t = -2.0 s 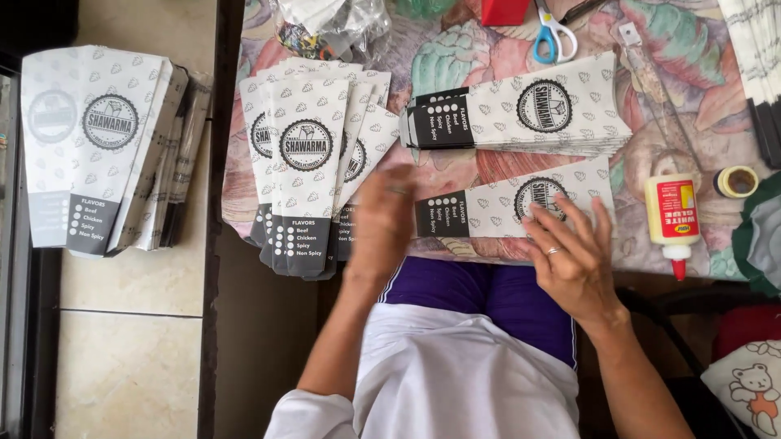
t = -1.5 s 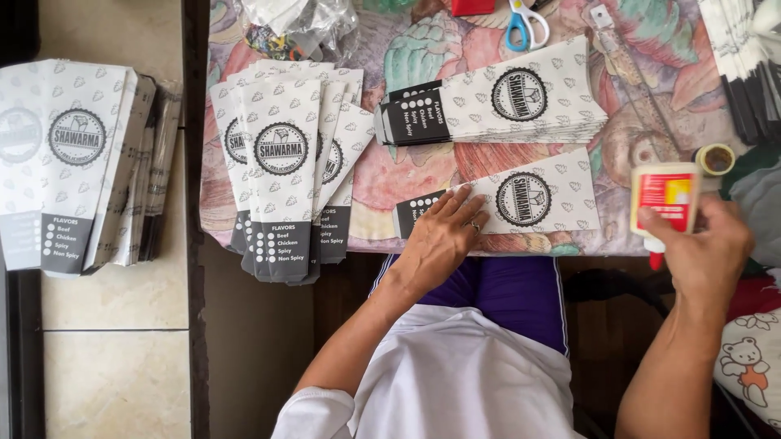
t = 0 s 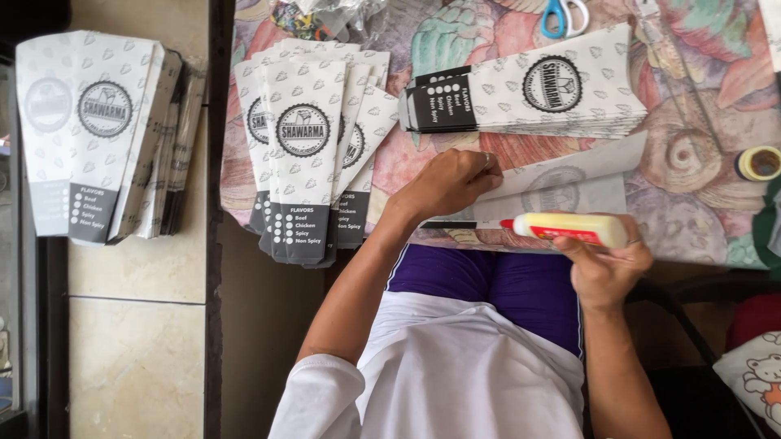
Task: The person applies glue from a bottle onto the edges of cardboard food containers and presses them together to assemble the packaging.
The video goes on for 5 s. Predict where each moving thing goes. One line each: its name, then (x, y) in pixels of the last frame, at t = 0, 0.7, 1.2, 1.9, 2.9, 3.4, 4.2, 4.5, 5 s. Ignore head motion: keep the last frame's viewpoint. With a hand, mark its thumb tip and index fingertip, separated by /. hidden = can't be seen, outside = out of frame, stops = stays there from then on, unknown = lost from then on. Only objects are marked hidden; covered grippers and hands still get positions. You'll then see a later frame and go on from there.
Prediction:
white glue bottle with red nozzle: (567, 229) (674, 204) (686, 196) (686, 196) (686, 196) (686, 196) (686, 196) (688, 205) (667, 232)
printed shawarma paper sleeve: (535, 189) (530, 195) (527, 194) (527, 193) (522, 195) (461, 216) (303, 158) stops
printed shawarma paper sleeve: (527, 89) (527, 89) (527, 89) (527, 89) (527, 89) (527, 87) (526, 190) stops
left hand: (495, 179)/(488, 185) (504, 195)/(493, 193) (518, 218)/(519, 184) (460, 222)/(460, 179) (523, 255)/(539, 200) (431, 218)/(404, 222) (482, 221)/(494, 200) (497, 225)/(499, 201) (494, 184)/(480, 189)
right hand: (560, 231)/(588, 225) (678, 203)/(710, 179) (616, 193)/(613, 184) (530, 224)/(536, 160) (542, 269)/(588, 195) (574, 125)/(579, 97) (685, 204)/(718, 179) (681, 213)/(706, 202) (651, 234)/(689, 227)

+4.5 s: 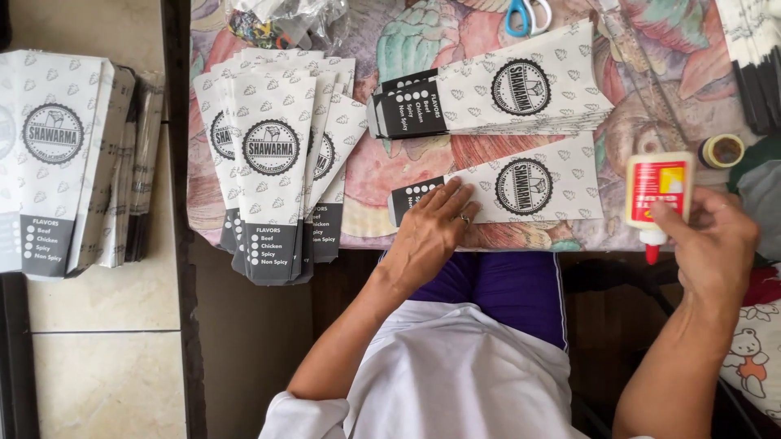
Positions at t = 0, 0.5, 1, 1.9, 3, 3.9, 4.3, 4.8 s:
white glue bottle with red nozzle: (659, 198) (641, 226) (679, 225) (467, 216) (660, 191) stops
left hand: (475, 228)/(476, 204) (469, 188)/(456, 194) (468, 186)/(460, 187) (467, 177)/(462, 176) (486, 214)/(486, 180) (463, 221)/(462, 184) (518, 242)/(479, 178) (458, 227)/(372, 181)
right hand: (652, 205)/(676, 193) (626, 227)/(661, 219) (665, 225)/(702, 223) (459, 229)/(482, 208) (535, 210)/(536, 192) (534, 182)/(573, 129) (521, 195)/(574, 132) (521, 196)/(586, 127)

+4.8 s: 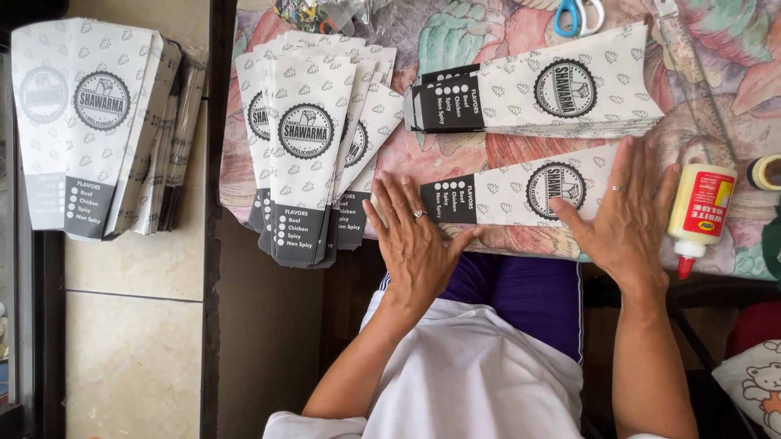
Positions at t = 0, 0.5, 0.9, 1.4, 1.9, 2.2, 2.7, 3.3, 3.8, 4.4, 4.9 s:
white glue bottle with red nozzle: (700, 209) (700, 209) (700, 209) (697, 213) (733, 244) (653, 233) (717, 244) (528, 221) (671, 212) (700, 214) (700, 214)
printed shawarma paper sleeve: (532, 194) (504, 255) (295, 141) (314, 146) stops
printed shawarma paper sleeve: (539, 93) (539, 93) (543, 140) (534, 192) (536, 192) (539, 192) (540, 191) (540, 186) (535, 192) stops
left hand: (485, 228)/(404, 174) (464, 258)/(499, 241) (275, 145)/(242, 131) (500, 225)/(501, 196) (478, 187)/(483, 208) (495, 179)/(483, 181) (493, 178)/(482, 176) (496, 172)/(489, 172) (507, 197)/(491, 189) (501, 212)/(505, 196) (498, 217)/(510, 193)
right hand: (553, 203)/(631, 138) (600, 137)/(619, 102) (570, 154)/(562, 150) (680, 218)/(764, 191) (729, 249)/outside (641, 235)/(688, 238) (709, 242)/(762, 250) (520, 233)/(553, 220) (678, 213)/(729, 193) (560, 206)/(556, 197) (632, 217)/(618, 199)

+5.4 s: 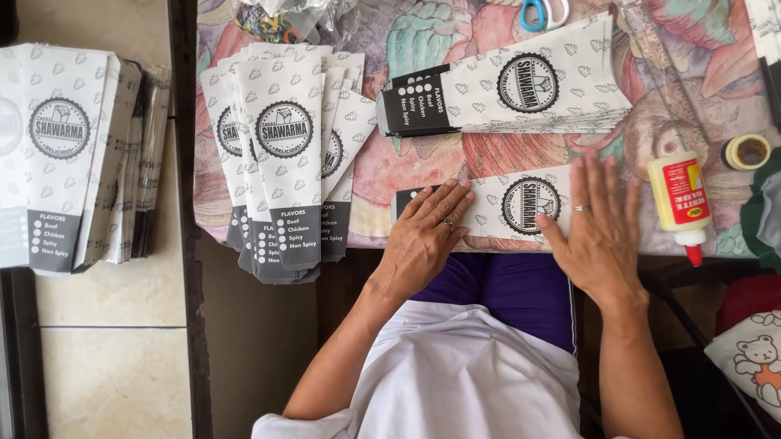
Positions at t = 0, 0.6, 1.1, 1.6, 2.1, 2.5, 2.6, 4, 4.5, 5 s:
white glue bottle with red nozzle: (680, 198) (680, 198) (680, 198) (680, 198) (673, 208) (704, 217) (654, 218) (465, 217) (691, 200) (675, 198)
printed shawarma paper sleeve: (506, 207) (501, 208) (397, 183) (273, 167) stops
printed shawarma paper sleeve: (503, 89) (503, 89) (501, 89) (501, 186) (501, 185) (504, 185) (507, 184) (511, 181) (504, 186) (503, 187)
left hand: (466, 226)/(474, 193) (483, 264)/(491, 215) (353, 214)/(341, 230) (317, 171)/(310, 155) (460, 219)/(464, 201) (460, 196)/(456, 198) (461, 187)/(445, 197) (457, 172)/(452, 175) (457, 219)/(461, 203) (460, 219)/(469, 211)
right hand: (537, 218)/(580, 157) (520, 230)/(579, 161) (538, 122)/(534, 90) (518, 219)/(517, 203) (652, 214)/(697, 185) (697, 222)/(743, 204) (644, 224)/(696, 207) (461, 227)/(488, 212) (722, 190)/(726, 182) (641, 189)/(649, 184)

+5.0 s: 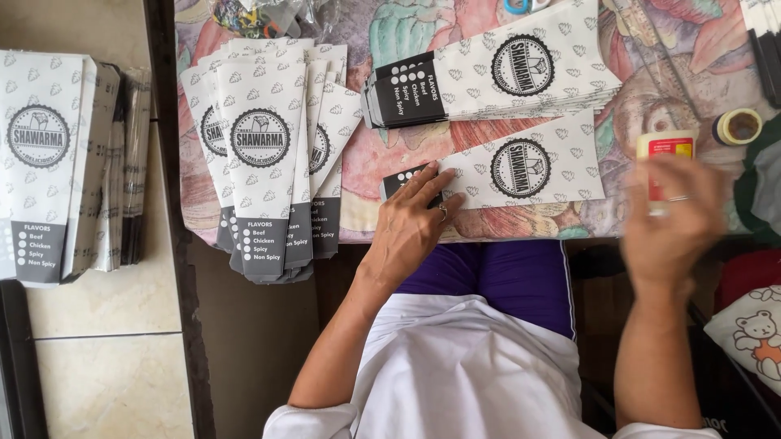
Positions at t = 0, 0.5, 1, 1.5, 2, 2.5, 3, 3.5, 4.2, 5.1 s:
white glue bottle with red nozzle: (666, 165) (666, 165) (666, 165) (666, 165) (666, 165) (666, 165) (666, 165) (666, 165) (701, 202) (669, 198)
printed shawarma paper sleeve: (495, 173) (497, 172) (497, 171) (498, 171) (495, 172) (498, 218) (254, 165) stops
printed shawarma paper sleeve: (497, 72) (497, 72) (497, 72) (497, 72) (497, 72) (497, 72) (500, 83) (506, 171) stops
left hand: (454, 208)/(462, 199) (464, 212)/(463, 198) (462, 220)/(465, 193) (502, 191)/(487, 144) (447, 236)/(373, 185) (433, 243)/(465, 213) (236, 189)/(203, 183) (426, 203)/(439, 183) (456, 196)/(455, 192) (450, 177)/(440, 181)
right hand: (634, 168)/(642, 162) (578, 176)/(576, 175) (537, 163)/(563, 114) (521, 180)/(564, 111) (514, 193)/(566, 111) (590, 128)/(597, 119) (520, 100)/(512, 98) (605, 177)/(610, 167) (713, 209)/(745, 194) (655, 199)/(714, 180)

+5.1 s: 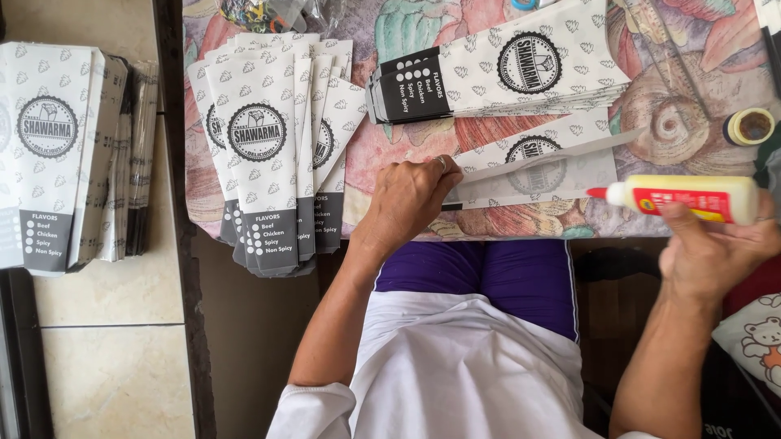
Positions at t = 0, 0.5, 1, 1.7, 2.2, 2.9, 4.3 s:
white glue bottle with red nozzle: (681, 198) (497, 206) (671, 178) (677, 171) stops
printed shawarma paper sleeve: (510, 169) (514, 165) (512, 168) (510, 169) (509, 169) (508, 170) (277, 150)
left hand: (457, 174)/(447, 178) (450, 166)/(446, 170) (459, 202)/(459, 170) (461, 207)/(471, 197) (462, 224)/(472, 194) (506, 188)/(479, 140) (253, 198)/(213, 180)
right hand: (666, 199)/(728, 181) (486, 220)/(518, 202) (675, 175)/(711, 150) (568, 186)/(570, 191) (512, 191)/(517, 131) (512, 202)/(516, 132) (519, 110)/(525, 64)

